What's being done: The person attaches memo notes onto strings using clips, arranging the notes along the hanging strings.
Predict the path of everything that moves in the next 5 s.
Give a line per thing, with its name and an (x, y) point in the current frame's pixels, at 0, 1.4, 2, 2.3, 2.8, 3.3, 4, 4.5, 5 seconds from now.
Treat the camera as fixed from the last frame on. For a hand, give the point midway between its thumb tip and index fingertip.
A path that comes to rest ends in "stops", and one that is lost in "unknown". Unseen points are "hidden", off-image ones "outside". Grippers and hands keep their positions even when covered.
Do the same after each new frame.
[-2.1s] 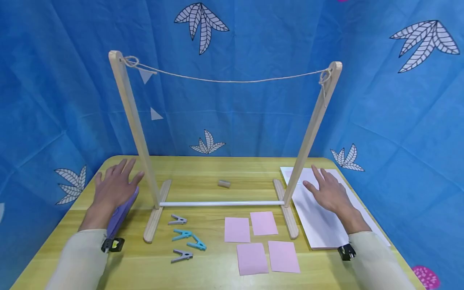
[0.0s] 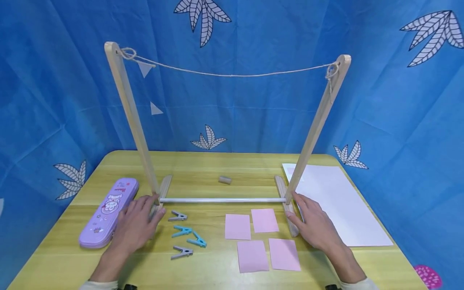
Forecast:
gray clothespin: (178, 217) (178, 217) (178, 217) (179, 216) (180, 213) (182, 202) (185, 188) (175, 177) (170, 157)
pink memo note: (238, 226) (238, 226) (237, 226) (236, 227) (240, 222) (236, 219) (236, 193) (232, 178) (226, 164)
left hand: (164, 200) (178, 212) (178, 212) (178, 212) (178, 210) (181, 203) (182, 186) (177, 172) (171, 154)
right hand: (290, 200) (247, 218) (245, 223) (245, 226) (245, 216) (241, 206) (244, 183) (240, 166) (234, 151)

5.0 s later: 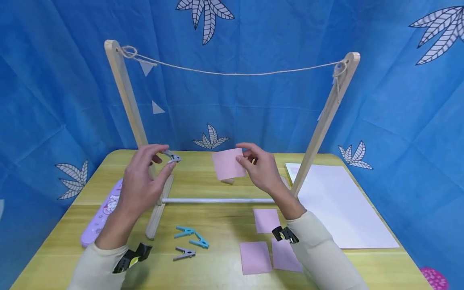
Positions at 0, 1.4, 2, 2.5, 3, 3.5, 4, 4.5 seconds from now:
gray clothespin: (173, 158) (141, 63) (147, 52) (147, 51) (150, 55) (154, 61) stops
pink memo note: (229, 164) (195, 118) (184, 101) (172, 91) (167, 88) (165, 91) (162, 93) (160, 90)
left hand: (173, 155) (137, 57) (143, 36) (142, 34) (148, 40) (153, 49) (150, 47) (135, 57)
right hand: (238, 152) (208, 110) (197, 93) (187, 81) (183, 80) (179, 81) (180, 85) (198, 98)

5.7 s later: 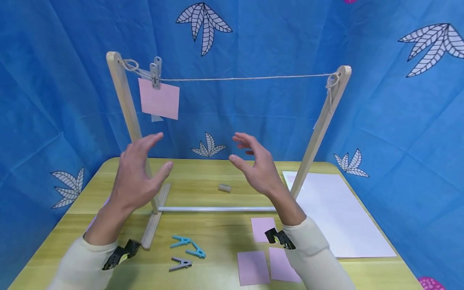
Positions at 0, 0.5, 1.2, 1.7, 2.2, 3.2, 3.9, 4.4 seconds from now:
blue clothespin: (182, 241) (182, 241) (182, 241) (182, 241) (182, 241) (182, 241) (184, 236) (188, 228)
pink memo note: (264, 229) (264, 229) (264, 229) (264, 229) (264, 229) (264, 229) (265, 217) (268, 203)
left hand: (169, 149) (177, 164) (181, 188) (183, 201) (184, 215) (181, 241) (183, 237) (187, 228)
right hand: (234, 145) (246, 164) (256, 186) (266, 201) (268, 213) (268, 221) (269, 220) (269, 209)

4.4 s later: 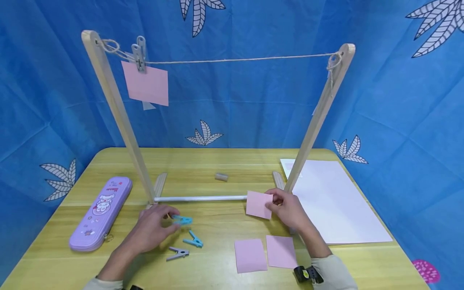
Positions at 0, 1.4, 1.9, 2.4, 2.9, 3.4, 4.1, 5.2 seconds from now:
blue clothespin: (183, 221) (184, 164) (177, 127) (169, 97) (176, 68) (176, 53) (183, 52) (191, 65)
pink memo note: (260, 205) (241, 157) (228, 137) (217, 120) (209, 106) (201, 95) (199, 86) (197, 93)
left hand: (183, 219) (181, 159) (175, 122) (170, 89) (177, 58) (177, 37) (184, 36) (196, 52)
right hand: (266, 199) (252, 150) (239, 130) (228, 113) (223, 98) (215, 90) (212, 79) (209, 87)

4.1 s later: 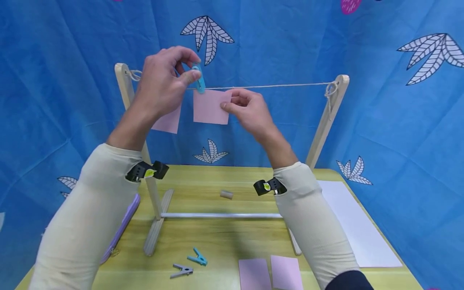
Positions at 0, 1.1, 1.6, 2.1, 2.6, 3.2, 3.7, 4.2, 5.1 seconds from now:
blue clothespin: (199, 79) (205, 90) stops
pink memo note: (211, 107) (208, 114) (213, 118) (208, 113) (214, 117) (206, 117) stops
left hand: (200, 66) (209, 79) (204, 76) (199, 75) (213, 78) (202, 78) (186, 127) (183, 157) (184, 194)
right hand: (222, 102) (219, 108) (223, 107) (220, 105) (223, 107) (235, 120) (245, 145) (253, 164) (266, 202)

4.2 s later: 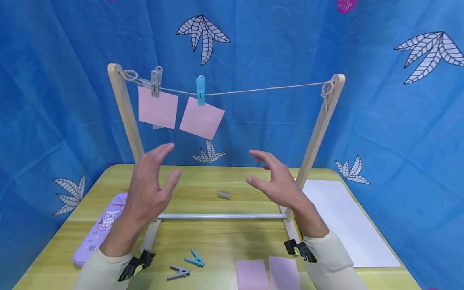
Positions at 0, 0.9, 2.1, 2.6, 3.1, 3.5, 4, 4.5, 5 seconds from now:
blue clothespin: (196, 259) (196, 259) (196, 259) (196, 259) (197, 257) (195, 256) (196, 255) (197, 255) (198, 250)
pink memo note: (252, 275) (252, 275) (252, 275) (252, 275) (252, 272) (252, 271) (251, 269) (249, 264) (247, 242)
left hand: (178, 158) (180, 195) (194, 235) (198, 250) (195, 253) (193, 253) (193, 253) (194, 253) (196, 248)
right hand: (249, 165) (263, 203) (255, 252) (256, 266) (259, 266) (260, 263) (261, 263) (258, 258) (255, 234)

